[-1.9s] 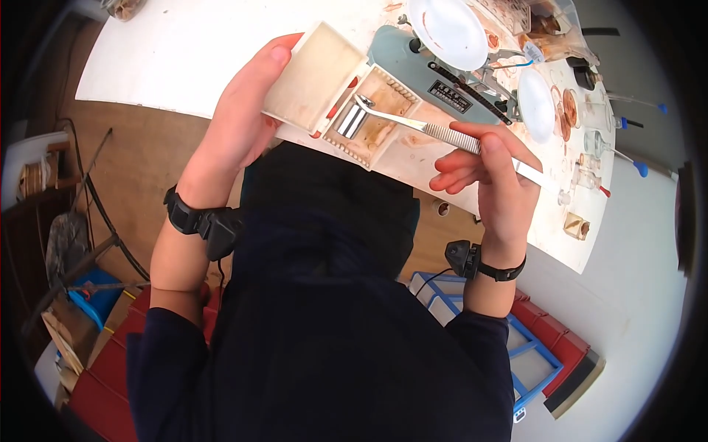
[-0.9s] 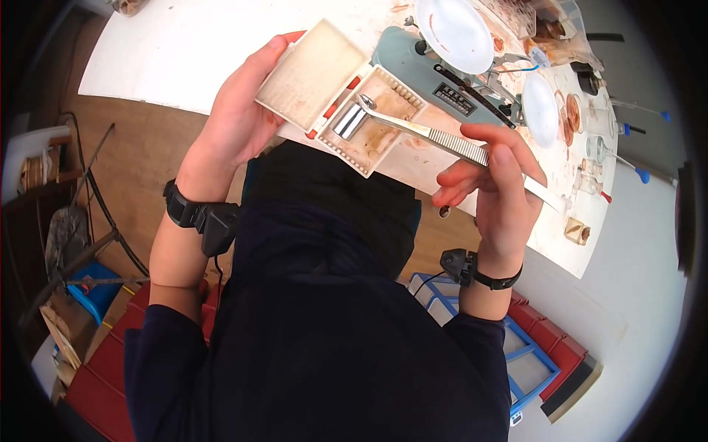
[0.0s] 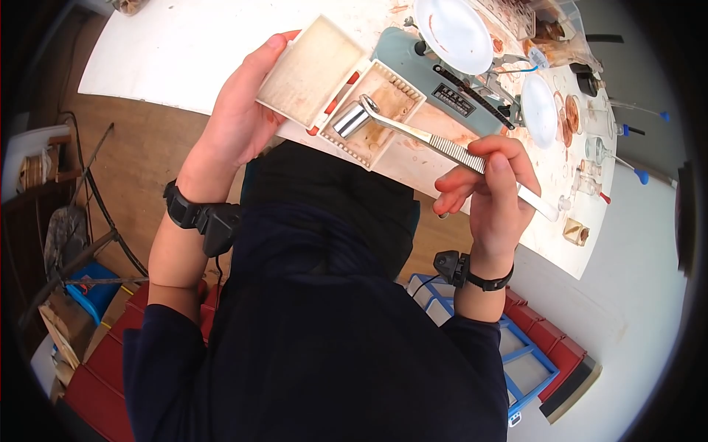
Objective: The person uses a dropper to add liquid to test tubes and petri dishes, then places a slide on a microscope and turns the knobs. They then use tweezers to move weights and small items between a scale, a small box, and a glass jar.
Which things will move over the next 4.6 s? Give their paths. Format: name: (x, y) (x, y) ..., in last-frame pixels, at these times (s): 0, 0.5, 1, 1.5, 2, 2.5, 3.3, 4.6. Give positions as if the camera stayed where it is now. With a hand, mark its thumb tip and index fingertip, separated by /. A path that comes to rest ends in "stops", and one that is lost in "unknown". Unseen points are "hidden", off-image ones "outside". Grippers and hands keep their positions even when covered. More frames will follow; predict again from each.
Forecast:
small white hinged plastic box: (348, 97) (348, 95) (350, 85) (349, 83) (346, 82) (337, 96) (314, 90) (329, 105)
curved metal tweezers: (456, 152) (452, 164) (424, 203) (416, 201) (413, 200) (401, 213) (358, 189) (398, 195)
chrome cylindrical weight: (352, 119) (351, 122) (364, 116) (358, 106) (355, 105) (347, 127) (300, 106) hidden
left hand: (268, 38)/(315, 35) (265, 37)/(312, 35) (280, 39)/(320, 38) (269, 35)/(318, 39) (266, 31)/(316, 36) (272, 41)/(306, 44) (286, 11)/(306, 36) (320, 130)/(339, 86)
right hand: (496, 153)/(467, 145) (497, 175)/(472, 166) (427, 224)/(430, 215) (405, 228)/(413, 209) (404, 227)/(412, 211) (394, 240)/(395, 224) (355, 204)/(348, 191) (388, 217)/(391, 201)

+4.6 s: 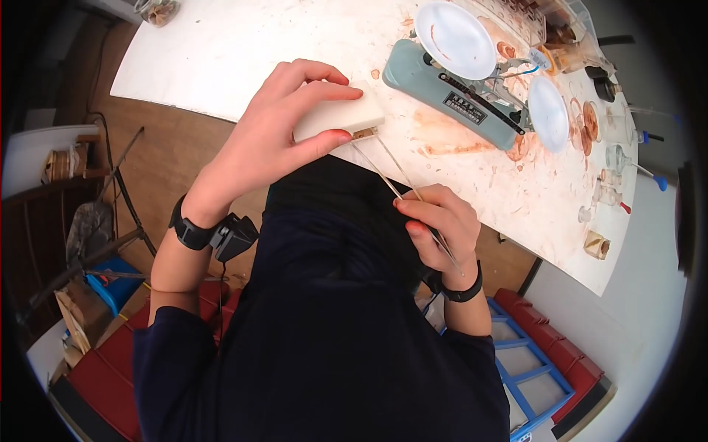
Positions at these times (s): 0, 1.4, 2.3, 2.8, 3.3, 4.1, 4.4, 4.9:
small white hinged plastic box: (343, 113) (334, 107) (331, 109) (332, 106) (335, 106) (334, 100) stops
curved metal tweezers: (409, 199) (385, 182) (372, 179) (416, 156) (412, 148) (422, 143) (413, 150) (413, 146)
chrome cylindrical weight: hidden (311, 118) (318, 114) (329, 110) (325, 115) (331, 112) (322, 112) (322, 112)
left hand: (335, 136)/(352, 96) (310, 55)/(329, 44) (313, 63)/(331, 43) (309, 61)/(329, 43) (307, 56)/(324, 44) (298, 52)/(319, 41) stops
right hand: (399, 220)/(401, 204) (383, 206)/(375, 187) (373, 198)/(361, 174) (429, 153)/(404, 140) (426, 142)/(400, 133) (445, 134)/(411, 128) (431, 143)/(399, 135) (432, 140)/(401, 130)

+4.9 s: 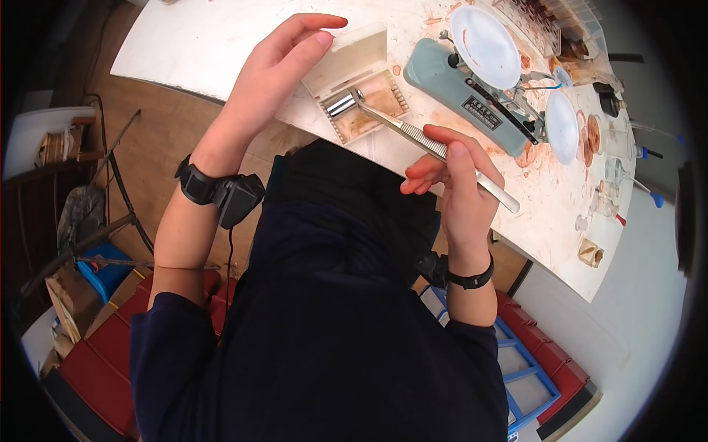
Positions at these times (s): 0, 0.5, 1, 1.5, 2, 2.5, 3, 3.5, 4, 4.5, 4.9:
small white hinged plastic box: (356, 91) (358, 93) (355, 107) (355, 104) (354, 108) (353, 109) (353, 111) (352, 111) (352, 83) (364, 96) (363, 95)
curved metal tweezers: (436, 148) (445, 159) (438, 140) (447, 136) (429, 132) (423, 131) (420, 135) (417, 157) (461, 176) (465, 182) (466, 198)
chrome cylindrical weight: (342, 104) (353, 106) (337, 118) (347, 126) (327, 121) (328, 121) (328, 122) (328, 133) (330, 105) (330, 114) hidden
left hand: (326, 35)/(344, 26) (322, 35)/(342, 24) (328, 44)/(350, 27) (334, 38)/(347, 15) (330, 39)/(355, 18) (329, 38)/(355, 22) (325, 43)/(354, 26) (326, 42)/(354, 28) (330, 19)/(338, 1) (349, 82)/(364, 26) (346, 123)/(367, 72)
right hand: (456, 144)/(424, 131) (466, 160)/(438, 146) (446, 127)/(418, 125) (457, 123)/(427, 122) (429, 121)/(404, 120) (424, 122)/(398, 118) (423, 127)/(401, 122) (418, 147)/(399, 143) (484, 186)/(465, 168) (493, 196)/(471, 178) (492, 210)/(473, 194)

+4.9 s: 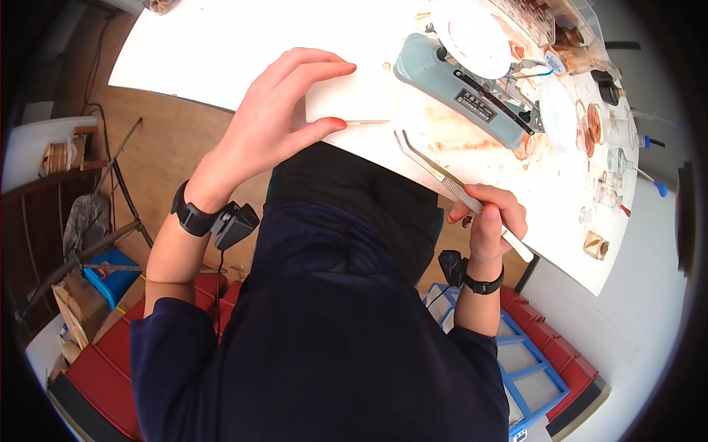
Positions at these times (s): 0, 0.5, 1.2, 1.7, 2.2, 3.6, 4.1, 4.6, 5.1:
small white hinged plastic box: (350, 94) (355, 90) (353, 71) (355, 65) (364, 81) (343, 74) (353, 67) (359, 80) (359, 76)
curved metal tweezers: (460, 192) (461, 187) (466, 184) (461, 183) (458, 186) (401, 76) (392, 63) (389, 60) (387, 58)
left hand: (335, 122)/(351, 70) (330, 125)/(351, 106) (323, 76)/(339, 53) (324, 74)/(338, 43) (346, 108)/(366, 49) (358, 89)/(322, 39) (354, 80)/(338, 37) (353, 70)/(346, 50) (350, 70)/(332, 67)
right hand: (487, 203)/(468, 188) (487, 199)/(468, 182) (492, 194)/(471, 179) (482, 191)/(465, 177) (479, 193)/(463, 178) (346, 116)/(373, 68) (345, 107)/(363, 56) (346, 96)/(365, 52) (335, 108)/(362, 53)

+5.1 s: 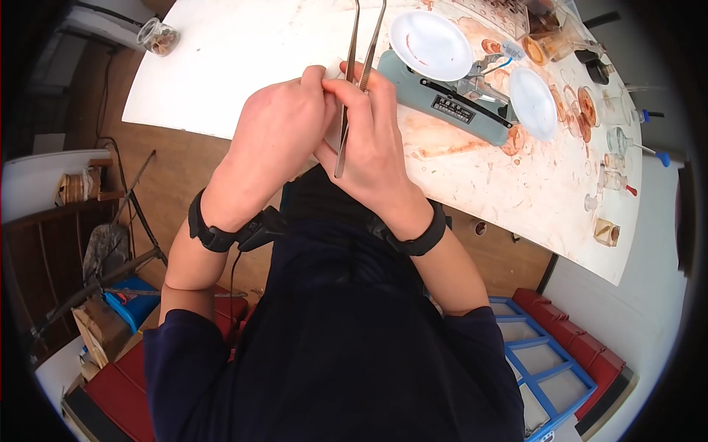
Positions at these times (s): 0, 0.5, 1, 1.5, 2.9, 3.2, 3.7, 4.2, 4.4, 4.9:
small white hinged plastic box: (334, 99) (321, 99) (306, 96) (306, 94) (310, 95) (310, 96) (314, 104) (311, 105) (310, 100) (309, 89)
curved metal tweezers: (355, 80) (362, 83) (366, 126) (361, 137) (351, 81) (342, 66) (286, 54) (296, 56) (315, 52) (393, 107)
chrome cylindrical weight: hidden (309, 117) (299, 117) (299, 117) (303, 124) (299, 125) (292, 125) (297, 128) (295, 125) (302, 112)
left hand: (327, 95)/(311, 95) (301, 70)/(293, 69) (276, 62)/(269, 45) (270, 72)/(274, 63) (281, 65)/(313, 43) (279, 66)/(310, 43) (287, 68)/(305, 41) (288, 70)/(303, 41) (286, 68)/(301, 41) (276, 55)/(292, 38)
right hand: (319, 131)/(329, 80) (320, 139)/(336, 86) (349, 161)/(345, 140) (361, 151)/(350, 107) (318, 83)/(328, 86) (305, 79)/(321, 86) (257, 88)/(302, 76) (264, 80)/(298, 65) (282, 68)/(310, 64) (396, 93)/(389, 93)

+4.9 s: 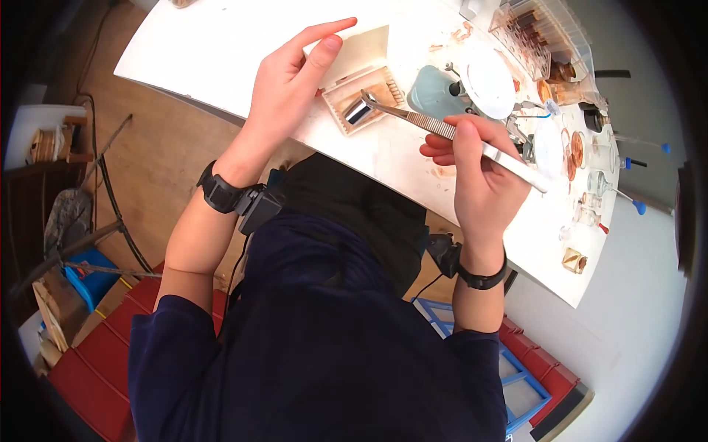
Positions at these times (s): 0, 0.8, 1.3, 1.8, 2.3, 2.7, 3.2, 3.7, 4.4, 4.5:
curved metal tweezers: (451, 133) (453, 149) (464, 152) (470, 163) (452, 182) (448, 192) (450, 190) (419, 196) (455, 183) (458, 178)
chrome cylindrical weight: (357, 110) (362, 117) (365, 127) (365, 127) (365, 127) (365, 127) (365, 127) (365, 129) (360, 123) (359, 123)
left hand: (337, 40)/(350, 27) (334, 44)/(353, 33) (333, 50)/(354, 34) (342, 54)/(361, 36) (344, 53)/(363, 38) (346, 53)/(363, 36) (344, 54)/(363, 38) (346, 54)/(363, 38) (338, 49)/(354, 30) (338, 49)/(354, 30)
right hand: (461, 122)/(449, 117) (465, 141)/(454, 137) (473, 149)/(469, 142) (486, 165)/(478, 155) (440, 180)/(456, 163) (426, 189)/(451, 164) (426, 187)/(455, 163) (397, 187)/(416, 159) (466, 188)/(459, 173) (468, 179)/(460, 164)

